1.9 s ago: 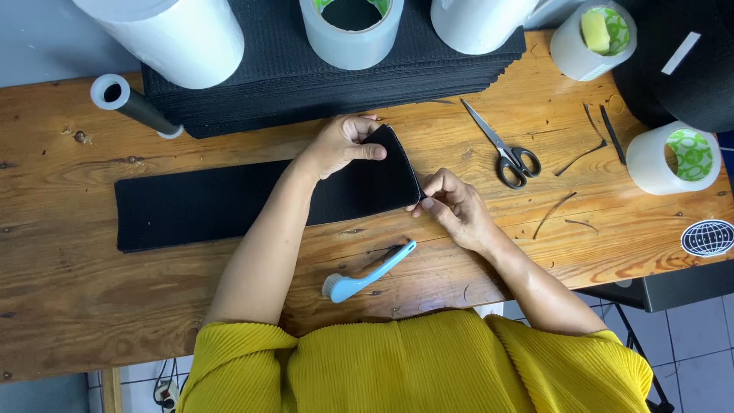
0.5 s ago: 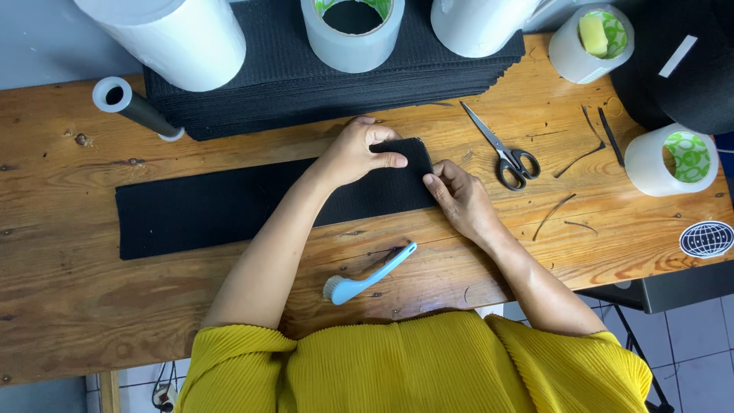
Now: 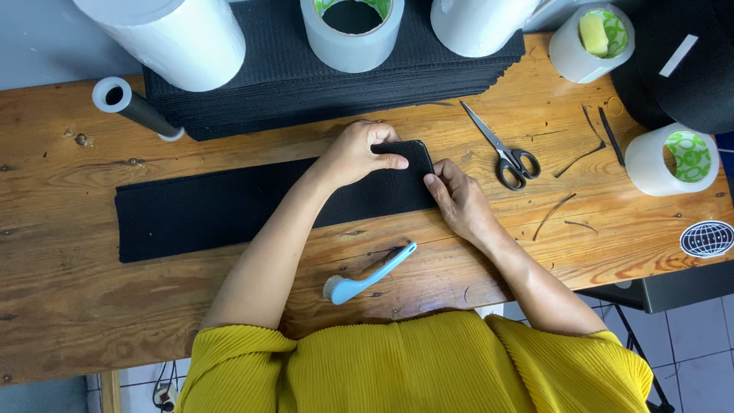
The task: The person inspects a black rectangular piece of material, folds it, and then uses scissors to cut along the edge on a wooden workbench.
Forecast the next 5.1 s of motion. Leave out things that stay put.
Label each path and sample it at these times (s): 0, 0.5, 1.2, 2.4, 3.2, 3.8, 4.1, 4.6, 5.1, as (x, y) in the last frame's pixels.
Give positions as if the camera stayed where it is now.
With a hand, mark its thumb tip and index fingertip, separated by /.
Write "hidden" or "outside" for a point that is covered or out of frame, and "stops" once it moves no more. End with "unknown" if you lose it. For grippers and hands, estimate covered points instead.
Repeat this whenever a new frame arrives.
layered black strips with cut-out logo: (275, 201) (275, 201) (276, 200) (411, 155) (417, 157) (419, 151) (418, 153) (418, 154) (407, 154)
left hand: (409, 167)/(402, 153) (409, 166)/(399, 156) (414, 168)/(402, 159) (252, 173)/(251, 148) (272, 176)/(260, 149) (272, 173)/(265, 169) (272, 176)/(268, 171) (273, 176)/(267, 175) (262, 173)/(253, 175)
right hand: (430, 176)/(429, 183) (432, 177)/(428, 184) (424, 180)/(426, 188) (546, 119)/(561, 143) (556, 121)/(560, 138) (559, 116)/(573, 136) (558, 115)/(567, 134) (558, 113)/(559, 124) (541, 118)/(548, 120)

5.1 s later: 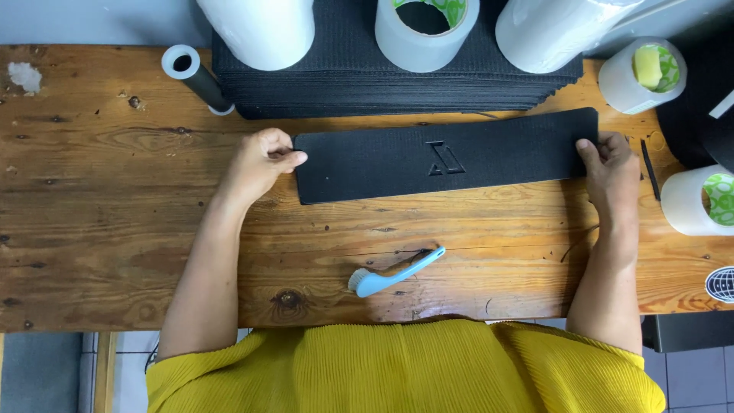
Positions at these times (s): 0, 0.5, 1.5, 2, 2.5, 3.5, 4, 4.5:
layered black strips with cut-out logo: (446, 158) (456, 157) (460, 157) (459, 156) (455, 155) (415, 152) (423, 167) (423, 170)
left hand: (304, 157)/(296, 158) (312, 155)/(290, 157) (301, 148)/(307, 150) (311, 158)/(309, 154) (312, 155)/(310, 154) (271, 133)/(273, 134) (264, 142)/(267, 131) (282, 159)/(276, 143)
right hand: (582, 141)/(588, 144) (597, 138)/(603, 158) (602, 138)/(604, 152) (601, 138)/(606, 154) (595, 134)/(601, 148) (553, 154)/(556, 149) (564, 157)/(562, 145) (557, 156)/(558, 144)

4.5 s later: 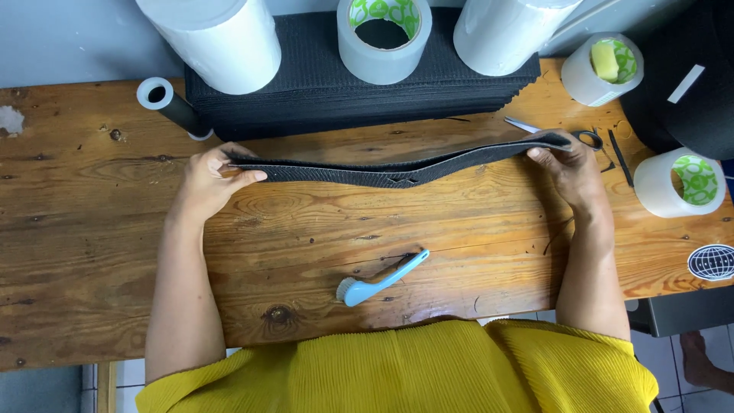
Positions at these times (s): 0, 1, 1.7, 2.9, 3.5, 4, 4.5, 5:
layered black strips with cut-out logo: (400, 176) (395, 153) (416, 146) (411, 152) (400, 173) (382, 167) (399, 143) (477, 91)
left hand: (263, 176)/(255, 162) (247, 164)/(226, 163) (277, 156)/(243, 171) (270, 147)/(269, 141) (277, 164)/(282, 160) (313, 212)/(280, 143) (363, 215)/(364, 192) (356, 201)/(342, 195)
right hand: (528, 151)/(528, 140) (526, 144)/(531, 145) (549, 142)/(559, 148) (537, 154)/(536, 131) (364, 183)/(363, 132) (352, 163)/(345, 148) (480, 94)/(488, 105) (706, 13)/outside

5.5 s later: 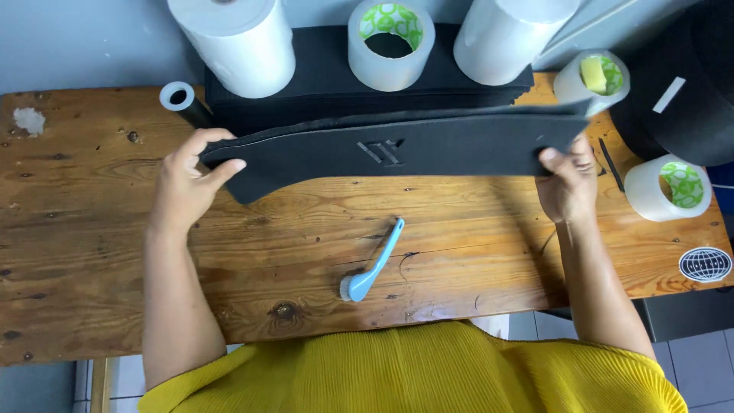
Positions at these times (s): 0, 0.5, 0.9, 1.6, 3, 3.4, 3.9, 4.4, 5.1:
layered black strips with cut-out logo: (388, 147) (374, 162) (373, 163) (382, 159) (384, 158) (385, 159) (388, 159) (347, 170) (338, 167)
left hand: (241, 163)/(231, 141) (241, 167)/(230, 156) (239, 177)/(228, 170) (242, 173)/(218, 181) (247, 173)/(237, 183) (252, 178)/(236, 187) (250, 179)/(240, 187) (208, 174)/(198, 168) (187, 174)/(176, 169)
right hand: (545, 153)/(555, 129) (496, 163)/(496, 153) (502, 159)/(503, 157) (507, 154)/(510, 163) (514, 152)/(512, 145) (516, 151)/(515, 139) (518, 150)/(519, 144) (486, 180)/(488, 169) (487, 167)/(494, 161)

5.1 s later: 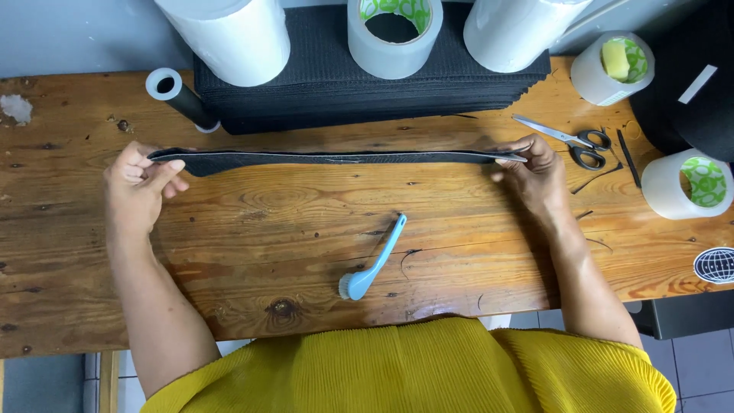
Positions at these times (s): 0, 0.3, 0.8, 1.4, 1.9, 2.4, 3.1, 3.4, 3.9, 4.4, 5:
layered black strips with cut-out logo: (339, 157) (342, 159) (329, 168) (349, 163) (398, 153) (409, 153) (399, 152) (348, 155) (326, 160) (323, 160) (329, 158)
left hand: (181, 163)/(169, 158) (187, 162)/(172, 164) (182, 175)/(172, 165) (203, 174)/(192, 164) (253, 170)/(245, 165) (265, 173)/(256, 171) (256, 170)/(249, 168) (202, 160)/(192, 159) (181, 159)/(170, 152) stops
right hand: (498, 159)/(505, 152) (494, 161)/(501, 154) (477, 173)/(476, 163) (495, 162)/(499, 151) (537, 146)/(541, 134) (547, 143)/(551, 130) (542, 145)/(548, 130) (498, 159)/(505, 145) (476, 174)/(487, 160) (474, 179)/(483, 162) (481, 174)/(505, 149)

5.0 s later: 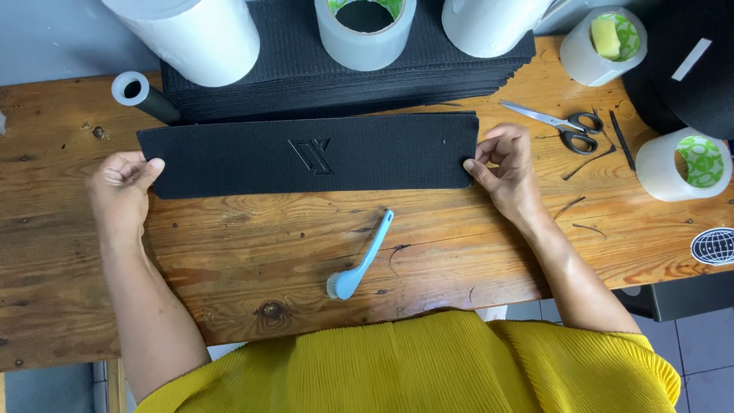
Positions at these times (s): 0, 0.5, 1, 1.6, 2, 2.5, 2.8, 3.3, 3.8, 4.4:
layered black strips with cut-out logo: (311, 155) (309, 158) (310, 168) (307, 176) (307, 175) (310, 173) (307, 167) (309, 161) stops
left hand: (160, 162)/(150, 155) (160, 165)/(149, 162) (164, 171)/(153, 164) (156, 176)/(146, 169) (157, 175)/(145, 169) (158, 176)/(149, 169) (151, 173)/(141, 170) (154, 172)/(141, 170) (154, 173)/(144, 168) (161, 172)/(150, 168)
right hand: (467, 163)/(490, 137) (467, 162)/(462, 136) (463, 170)/(457, 143) (459, 184)/(454, 153) (461, 181)/(454, 152) (463, 176)/(470, 144) (463, 171)/(467, 171) (470, 165)/(475, 149) (467, 167)/(471, 138) (473, 161)/(468, 137)

